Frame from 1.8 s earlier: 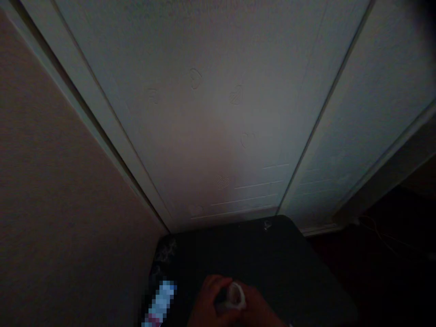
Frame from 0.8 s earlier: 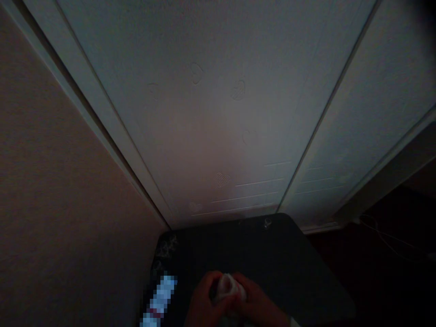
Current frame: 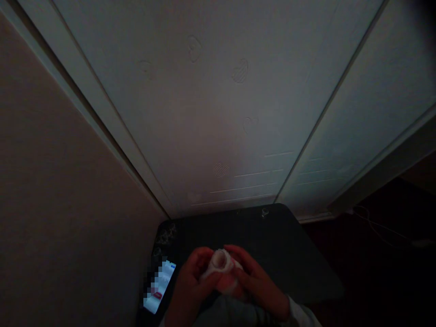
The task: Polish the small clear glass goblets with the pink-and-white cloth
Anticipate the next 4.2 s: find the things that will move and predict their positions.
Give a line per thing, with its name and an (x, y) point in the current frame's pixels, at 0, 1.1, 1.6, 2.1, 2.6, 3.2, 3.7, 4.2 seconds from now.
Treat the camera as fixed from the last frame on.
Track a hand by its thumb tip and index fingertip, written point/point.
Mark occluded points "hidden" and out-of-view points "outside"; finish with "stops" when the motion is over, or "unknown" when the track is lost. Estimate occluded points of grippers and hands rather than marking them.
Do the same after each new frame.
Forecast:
small clear glass goblet: (221, 263) (226, 265) (225, 265) (225, 267) (226, 272) (228, 272) (227, 277) (227, 272)
pink-and-white cloth: (225, 276) (227, 287) (223, 281) (216, 274) (215, 264) (215, 262) (214, 273) (221, 290)
left hand: (220, 273)/(215, 255) (219, 273)/(224, 262) (220, 276)/(221, 257) (223, 277)/(225, 259) (222, 279)/(225, 270) (220, 280)/(227, 266) (218, 286)/(223, 274) (218, 276)/(222, 277)
right hand: (233, 269)/(222, 249) (225, 273)/(224, 262) (226, 275)/(223, 260) (227, 278)/(222, 261) (228, 272)/(219, 265) (230, 269)/(223, 270) (231, 296)/(223, 268) (228, 286)/(223, 272)

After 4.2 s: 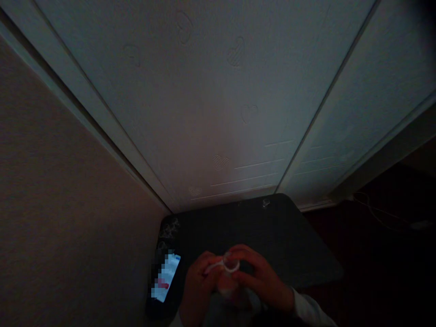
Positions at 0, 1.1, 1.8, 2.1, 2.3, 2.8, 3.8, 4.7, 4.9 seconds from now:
small clear glass goblet: (230, 263) (229, 262) (233, 249) (229, 251) (223, 255) (223, 256) (232, 256) (228, 255) (225, 260)
pink-and-white cloth: (225, 280) (226, 287) (223, 262) (220, 254) (219, 259) (222, 271) (213, 270) (220, 268) (216, 262)
left hand: (221, 266)/(225, 268) (219, 265)/(222, 264) (210, 263)/(213, 258) (220, 264)/(223, 250) (217, 264)/(221, 255) (219, 263)/(223, 260) (202, 249)/(202, 248) (222, 255)/(223, 248) (218, 251)/(219, 248)
right hand: (232, 276)/(225, 263) (231, 270)/(226, 275) (233, 259)/(238, 262) (226, 259)/(229, 264) (228, 258)/(221, 266) (228, 262)/(221, 260) (243, 253)/(239, 257) (231, 261)/(230, 263) (229, 273)/(223, 272)

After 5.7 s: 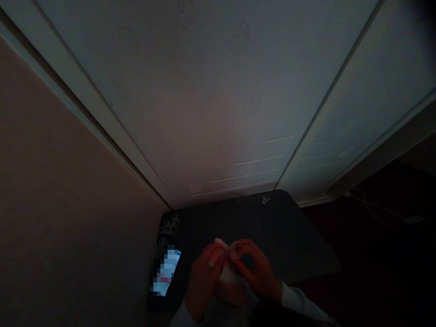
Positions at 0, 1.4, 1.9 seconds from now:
small clear glass goblet: (231, 253) (228, 257) (214, 242)
pink-and-white cloth: (227, 276) (220, 257) (228, 269)
right hand: (235, 258)/(236, 260) (234, 270)/(230, 251) (230, 250)/(231, 256)

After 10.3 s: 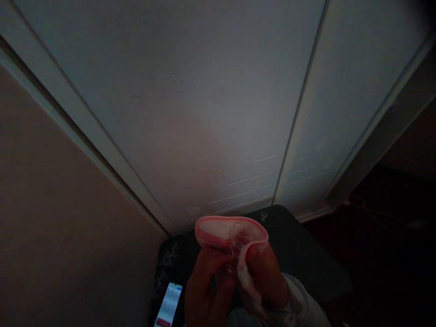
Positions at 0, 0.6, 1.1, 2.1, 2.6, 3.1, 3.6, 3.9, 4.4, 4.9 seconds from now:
small clear glass goblet: (236, 252) (226, 252) (224, 252) (227, 248) (221, 251) (223, 255) hidden hidden hidden (234, 257)
pink-and-white cloth: (234, 262) (233, 275) (239, 266) (237, 260) (237, 257) (236, 258) (223, 267) (221, 270) (229, 276) (259, 286)
left hand: (232, 277)/(236, 260) (209, 261)/(205, 249) (211, 256)/(207, 248) (212, 254)/(210, 243) (207, 251)/(207, 242) (205, 255)/(211, 248) (217, 258)/(218, 271) (218, 269)/(213, 266) (214, 261)/(235, 274) (236, 275)/(228, 250)

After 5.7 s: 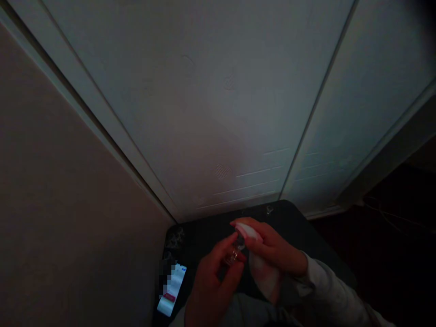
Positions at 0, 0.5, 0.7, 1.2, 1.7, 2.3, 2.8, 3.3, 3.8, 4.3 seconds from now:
small clear glass goblet: (236, 248) (240, 239) (239, 242) (233, 243) (236, 239) (233, 242) (229, 241) (227, 235) (228, 239) (227, 239)
pink-and-white cloth: (262, 263) (259, 264) (258, 266) (252, 260) (245, 262) (243, 264) (245, 271) (243, 269) (251, 267) (255, 265)
left hand: (238, 260)/(237, 235) (239, 263)/(231, 243) (231, 259)/(230, 248) (221, 247)/(225, 255) (233, 255)/(229, 255) (230, 255)/(232, 250) (220, 249)/(225, 250) (220, 248)/(222, 244) stops
right hand: (244, 241)/(231, 230) (248, 231)/(243, 233) (249, 235)/(241, 232) (241, 242)/(236, 238) (247, 227)/(229, 222) (240, 230)/(229, 231) (245, 228)/(235, 224) (241, 233)/(232, 228) (238, 235)/(231, 241) (237, 245)/(231, 246)

